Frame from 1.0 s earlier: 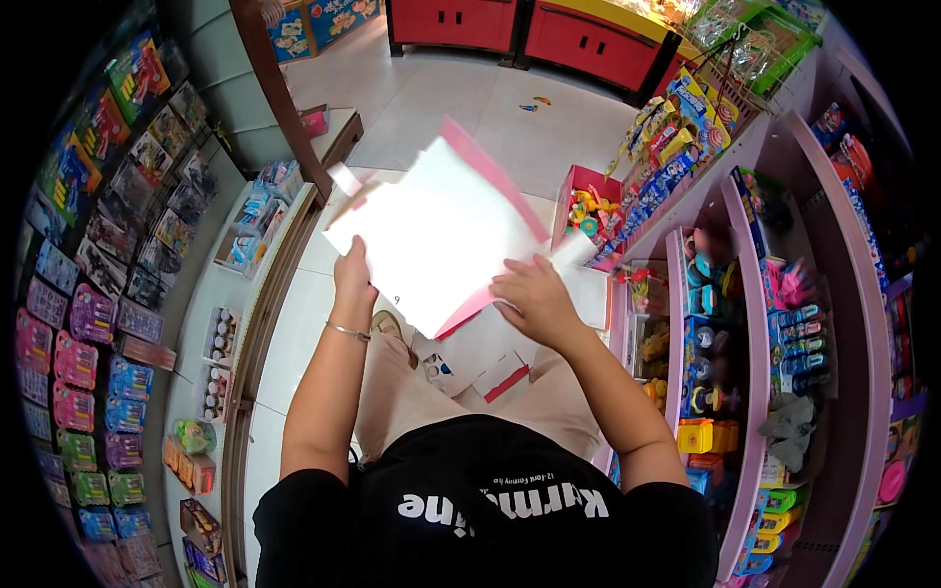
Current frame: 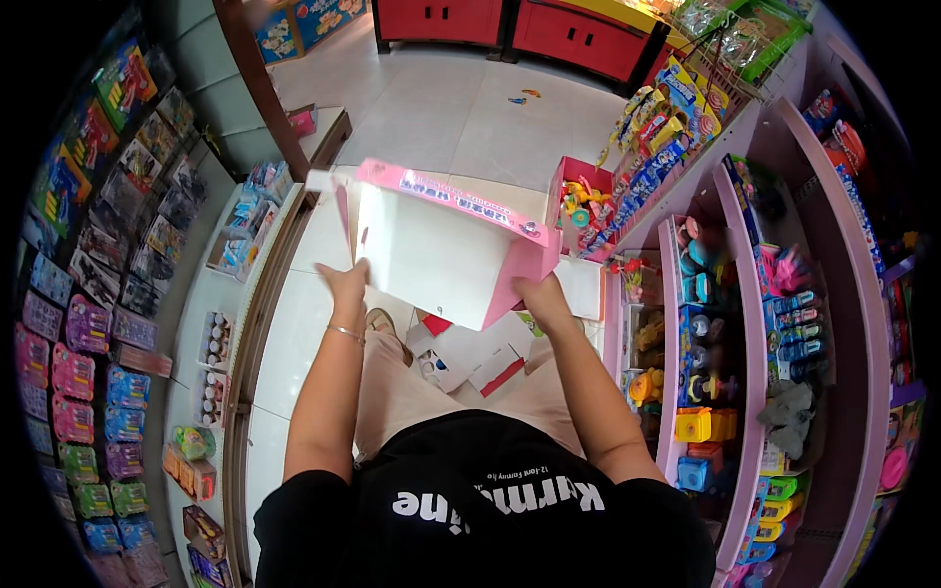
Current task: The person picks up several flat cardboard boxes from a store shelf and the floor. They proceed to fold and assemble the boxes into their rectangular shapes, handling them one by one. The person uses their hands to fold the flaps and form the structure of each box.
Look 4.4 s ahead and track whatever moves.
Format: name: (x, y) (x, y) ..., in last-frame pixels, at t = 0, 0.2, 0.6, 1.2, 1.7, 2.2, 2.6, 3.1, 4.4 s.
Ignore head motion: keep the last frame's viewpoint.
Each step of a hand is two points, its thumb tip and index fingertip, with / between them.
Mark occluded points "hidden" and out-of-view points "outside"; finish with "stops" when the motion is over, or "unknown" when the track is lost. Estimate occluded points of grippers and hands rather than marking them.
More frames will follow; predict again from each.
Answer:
pink and white cardboard box: (438, 243) (434, 268) (456, 281) (486, 252) (489, 252) (464, 274) (425, 281) (445, 299) (471, 295)
left hand: (356, 252)/(334, 251) (400, 254)/(383, 212) (417, 233)/(401, 204) (470, 259)/(467, 248) (463, 257)/(470, 254) (421, 234)/(428, 237) (335, 214)/(351, 213) (411, 226)/(424, 234) (428, 355)/(434, 346)
right hand: (515, 281)/(510, 272) (504, 272)/(506, 275) (491, 276)/(479, 255) (514, 239)/(507, 224) (508, 283)/(499, 250) (500, 264)/(488, 258) (502, 302)/(502, 306) (504, 322)/(503, 320) (518, 331)/(515, 330)

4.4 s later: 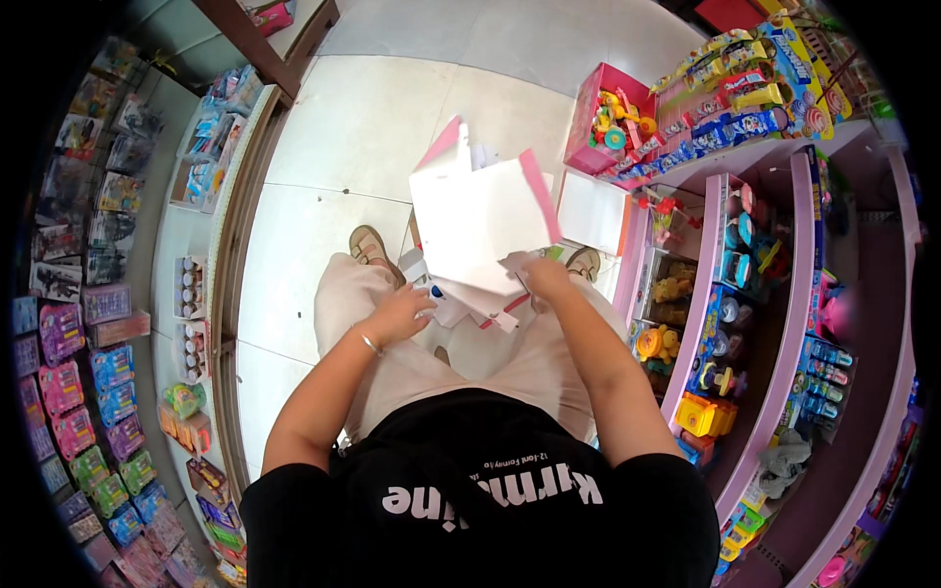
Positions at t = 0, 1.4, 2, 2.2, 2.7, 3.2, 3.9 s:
pink and white cardboard box: (478, 223) (464, 252) stops
orange and white cardboard box: (593, 213) (593, 213) (593, 213) (593, 213) (583, 211) (599, 195) (535, 280)
left hand: (424, 315)/(431, 302) (340, 311)/(334, 297) (350, 307)/(345, 294) (342, 312)/(338, 299) (339, 301)/(336, 288) (351, 300)/(346, 289) (369, 282)/(402, 311)
right hand: (532, 279)/(528, 275) (552, 246)/(556, 250) (580, 258)/(580, 256) (564, 268)/(562, 269) (550, 246)/(550, 243) (651, 204)/(657, 199) (684, 295)/(676, 276)

